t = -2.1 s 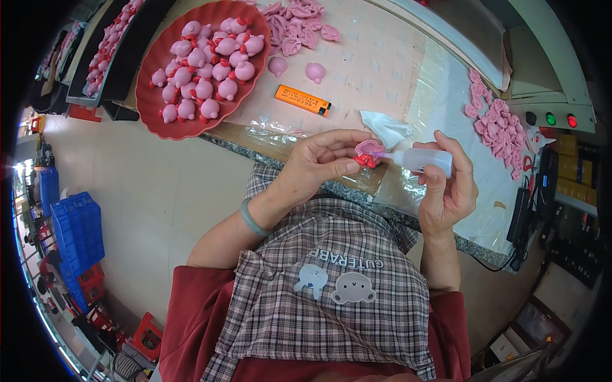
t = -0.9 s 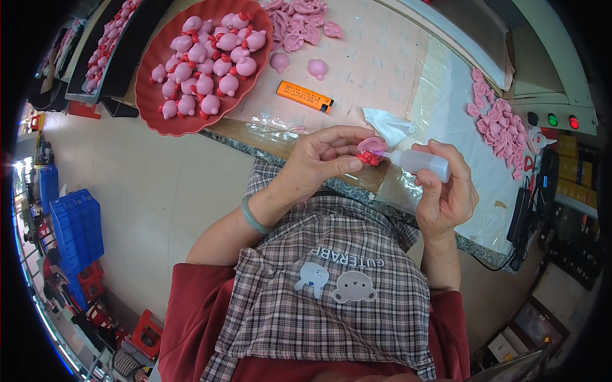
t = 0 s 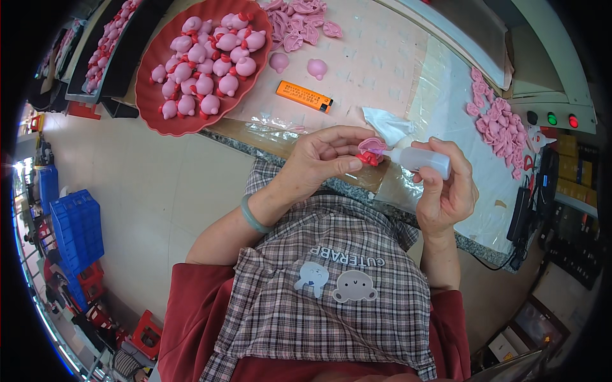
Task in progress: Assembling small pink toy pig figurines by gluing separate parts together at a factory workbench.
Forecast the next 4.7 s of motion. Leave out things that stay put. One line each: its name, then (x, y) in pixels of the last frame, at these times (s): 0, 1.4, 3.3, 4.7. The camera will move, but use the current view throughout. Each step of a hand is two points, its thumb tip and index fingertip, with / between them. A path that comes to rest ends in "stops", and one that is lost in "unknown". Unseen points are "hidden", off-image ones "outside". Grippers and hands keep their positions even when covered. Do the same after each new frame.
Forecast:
right hand: (415, 166)/(433, 142) (432, 160)/(442, 137) (422, 167)/(449, 150) (416, 175)/(438, 156)

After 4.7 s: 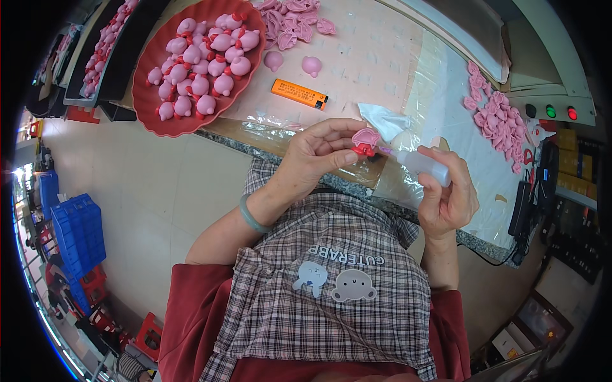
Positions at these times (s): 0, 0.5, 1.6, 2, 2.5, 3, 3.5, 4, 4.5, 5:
small glue bottle with purple tip: (423, 165) (426, 161) (426, 160) (427, 160) (425, 162) (421, 160) (394, 88) (380, 81) stops
pink toy half shell: hidden hidden hidden hidden hidden hidden hidden hidden (454, 105) (440, 115)
right hand: (413, 170)/(435, 149) (423, 161)/(440, 143) (431, 159)/(439, 138) (433, 158)/(441, 137) (430, 162)/(439, 138) (428, 161)/(435, 136) (391, 99)/(398, 78) (453, 98)/(457, 91) (462, 105)/(467, 105) (444, 115)/(453, 110)

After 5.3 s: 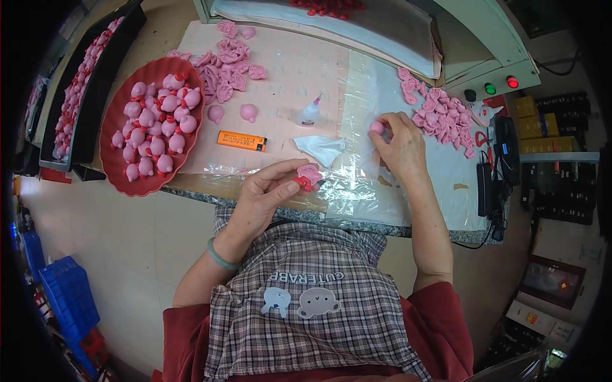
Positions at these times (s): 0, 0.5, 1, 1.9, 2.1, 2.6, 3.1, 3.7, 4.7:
pink toy half shell: (377, 128) (360, 151) (320, 182) (309, 171) (308, 170) (311, 172) (303, 172) stops
left hand: (297, 183)/(304, 159) (302, 186)/(306, 161) (306, 191)/(308, 170) (296, 174)/(300, 153) (295, 173)/(299, 152) (293, 173)/(300, 154) (298, 185)/(296, 166) (299, 182)/(299, 169) (300, 182)/(300, 172)
right hand: (376, 134)/(384, 122) (361, 162)/(362, 139) (326, 193)/(322, 176) (310, 188)/(305, 161) (311, 180)/(308, 157) (311, 180)/(311, 157) (312, 187)/(305, 163) (311, 184)/(310, 166) (314, 183)/(309, 165)

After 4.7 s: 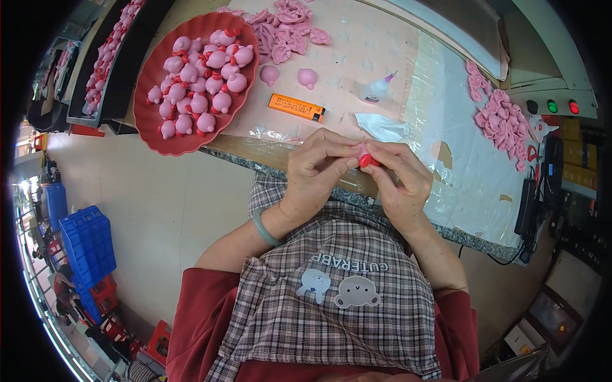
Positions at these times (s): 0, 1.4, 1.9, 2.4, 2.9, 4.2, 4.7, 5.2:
pink toy half with red feet: (366, 157) (367, 157) (366, 157) (367, 156) (365, 157) (354, 160) stops
pink toy half shell: (362, 150) (363, 151) (363, 152) (363, 151) (362, 153) (359, 163) stops
left hand: (355, 161)/(358, 151) (351, 160)/(355, 151) (352, 160)/(356, 150) (351, 159)/(357, 149) (358, 169)/(358, 144) (354, 173)/(359, 145) stops

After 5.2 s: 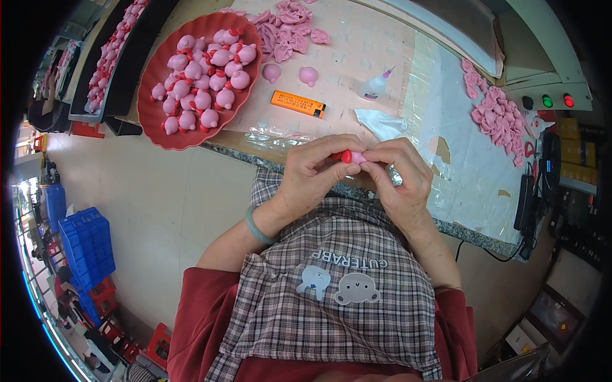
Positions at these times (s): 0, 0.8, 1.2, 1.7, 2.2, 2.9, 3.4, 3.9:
pink toy half shell: (358, 158) (356, 152) (356, 152) (356, 151) (355, 151) (350, 145) (352, 154) (350, 151)
white tissue: (381, 122) (379, 134) (359, 153) (363, 153) (384, 133) (384, 126) stops
left hand: (354, 167)/(360, 146) (355, 161)/(358, 143) (353, 161)/(355, 143) (353, 161)/(355, 141) (354, 159)/(357, 138) (330, 138)/(350, 124) (342, 154)/(348, 139) (342, 151)/(347, 136)
right hand: (367, 162)/(370, 154) (388, 136)/(391, 129) (365, 154)/(371, 153) (368, 153)/(372, 151) (396, 130)/(401, 125) (356, 164)/(369, 135) (353, 163)/(360, 135) (351, 161)/(357, 135)

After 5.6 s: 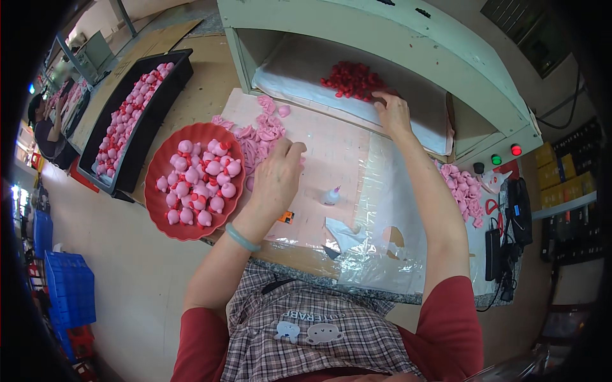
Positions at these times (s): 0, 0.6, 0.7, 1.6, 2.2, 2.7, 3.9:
pink toy half shell: hidden (306, 217) (308, 223) (321, 255) (322, 251) (322, 253) (321, 245)
red toy feet piece: hidden (386, 119) (387, 134) (326, 251) (323, 246) (325, 248) (321, 254)
left hand: (298, 166)/(300, 155) (301, 230)/(307, 203) (303, 235)/(310, 208) (314, 252)/(321, 248) (311, 245)/(316, 241) (313, 247)/(317, 242) (317, 260)/(321, 233)
right hand: (376, 102)/(375, 94) (385, 124)/(383, 113) (387, 141)/(384, 129) (331, 260)/(328, 246) (325, 258)/(321, 242) (326, 254)/(327, 243) (326, 257)/(330, 238)

